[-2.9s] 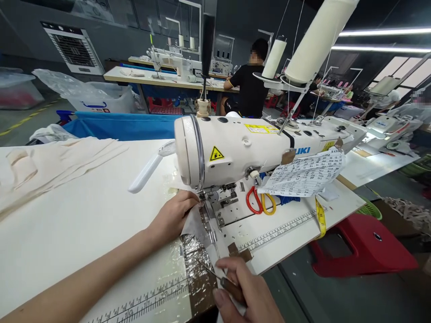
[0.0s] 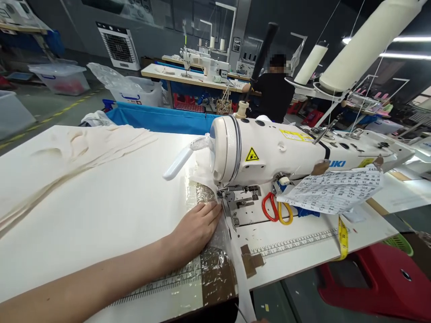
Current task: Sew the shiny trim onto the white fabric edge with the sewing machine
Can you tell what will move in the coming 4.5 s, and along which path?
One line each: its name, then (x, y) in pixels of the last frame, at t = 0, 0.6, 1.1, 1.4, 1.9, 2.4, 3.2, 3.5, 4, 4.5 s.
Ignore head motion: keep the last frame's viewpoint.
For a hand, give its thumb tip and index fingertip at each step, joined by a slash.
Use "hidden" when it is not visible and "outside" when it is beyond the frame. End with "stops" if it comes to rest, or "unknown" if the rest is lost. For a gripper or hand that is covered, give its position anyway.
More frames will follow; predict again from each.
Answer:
white fabric piece: (233, 249) (235, 256) (230, 274) (227, 273) (220, 271) (217, 262) (204, 255) (211, 231) stops
wooden-handled awl: hidden hidden hidden hidden (244, 261) (238, 245) (222, 245) (218, 258) (229, 222) (229, 223)
left hand: (212, 222)/(224, 210) (204, 214)/(222, 205) (211, 207)/(221, 204) (212, 207)/(222, 206) (213, 208)/(222, 207) (212, 210)/(221, 209) (219, 207)/(218, 210) (216, 198)/(216, 203) stops

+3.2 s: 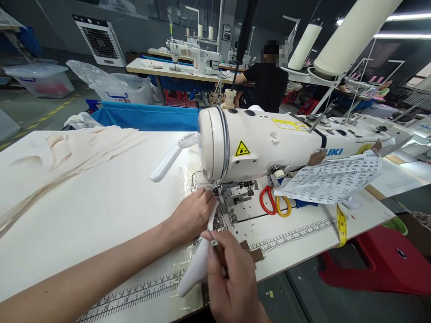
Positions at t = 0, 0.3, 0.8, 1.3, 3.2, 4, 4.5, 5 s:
white fabric piece: (201, 256) (207, 231) (209, 229) (208, 229) (219, 261) (219, 261) (220, 253) (218, 241)
wooden-handled awl: (217, 246) (214, 259) (226, 220) (226, 221) hidden (232, 252) (228, 246) (224, 238)
left hand: (215, 205)/(214, 208) (212, 196)/(212, 201) (212, 196)/(212, 201) (213, 196)/(213, 201) (211, 215)/(219, 205) (211, 220)/(219, 202) (213, 228)/(224, 208) (213, 228)/(222, 209)
right hand: (213, 255)/(202, 238) (216, 265)/(207, 247) (231, 227)/(224, 216) (230, 227)/(224, 215) unknown

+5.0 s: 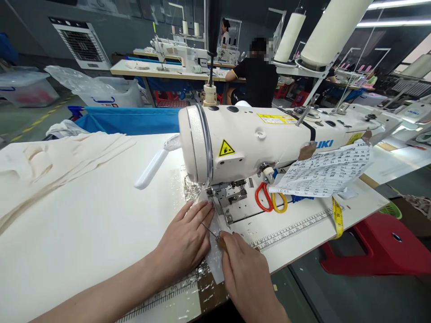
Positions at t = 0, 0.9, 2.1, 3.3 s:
white fabric piece: (214, 244) (211, 235) (194, 195) (191, 186)
wooden-handled awl: (220, 240) (226, 249) (256, 246) hidden
left hand: (208, 231)/(217, 210) (213, 230)/(217, 211) (212, 237)/(218, 213) (204, 219)/(213, 204)
right hand: (230, 250)/(218, 238) (232, 256)/(221, 244) (246, 246)/(240, 241) (214, 237)/(208, 225)

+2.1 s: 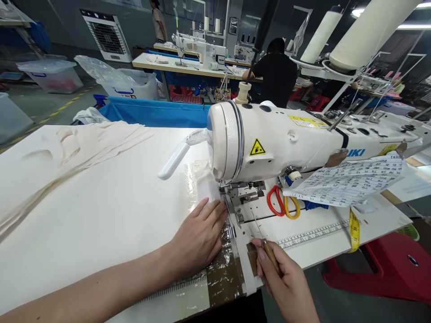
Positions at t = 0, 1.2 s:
white fabric piece: (207, 190) (205, 182)
left hand: (223, 234)/(229, 211) (216, 215)/(225, 202)
right hand: (258, 248)/(250, 241) (227, 234)/(221, 221)

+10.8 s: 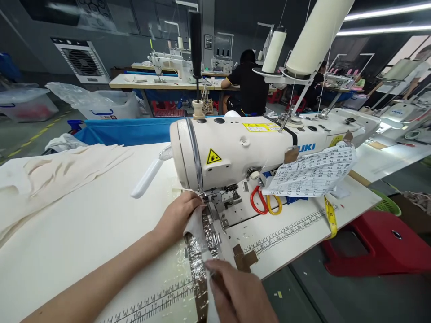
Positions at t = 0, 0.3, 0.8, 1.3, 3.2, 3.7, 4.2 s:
white fabric piece: (199, 231) (213, 241) (210, 237) (209, 235) (230, 266) (226, 276) (218, 283)
wooden-handled awl: hidden (222, 231) (215, 226) (214, 223) hidden hidden hidden
left hand: (202, 204)/(202, 208) (202, 206)/(203, 208) (201, 205)/(203, 208) (202, 206)/(202, 205) (193, 223)/(209, 211) (196, 217)/(209, 208) (196, 215)/(208, 209)
right hand: (212, 284)/(203, 267) (227, 238)/(220, 224) (221, 232)/(214, 223) (219, 231)/(214, 219) unknown

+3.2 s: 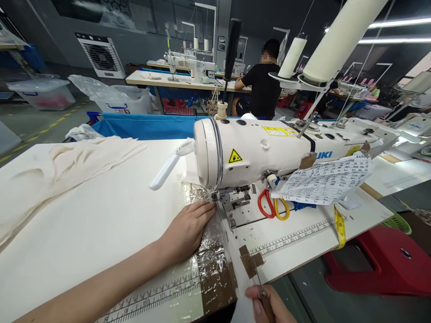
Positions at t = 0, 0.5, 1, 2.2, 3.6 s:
white fabric piece: (236, 265) (231, 274) (224, 280) (214, 262) (210, 234)
wooden-handled awl: hidden hidden hidden (230, 241) (226, 224)
left hand: (202, 220)/(217, 209) (205, 214)/(217, 206) (205, 212)/(216, 207) (208, 215)/(215, 207) (214, 199)/(211, 206)

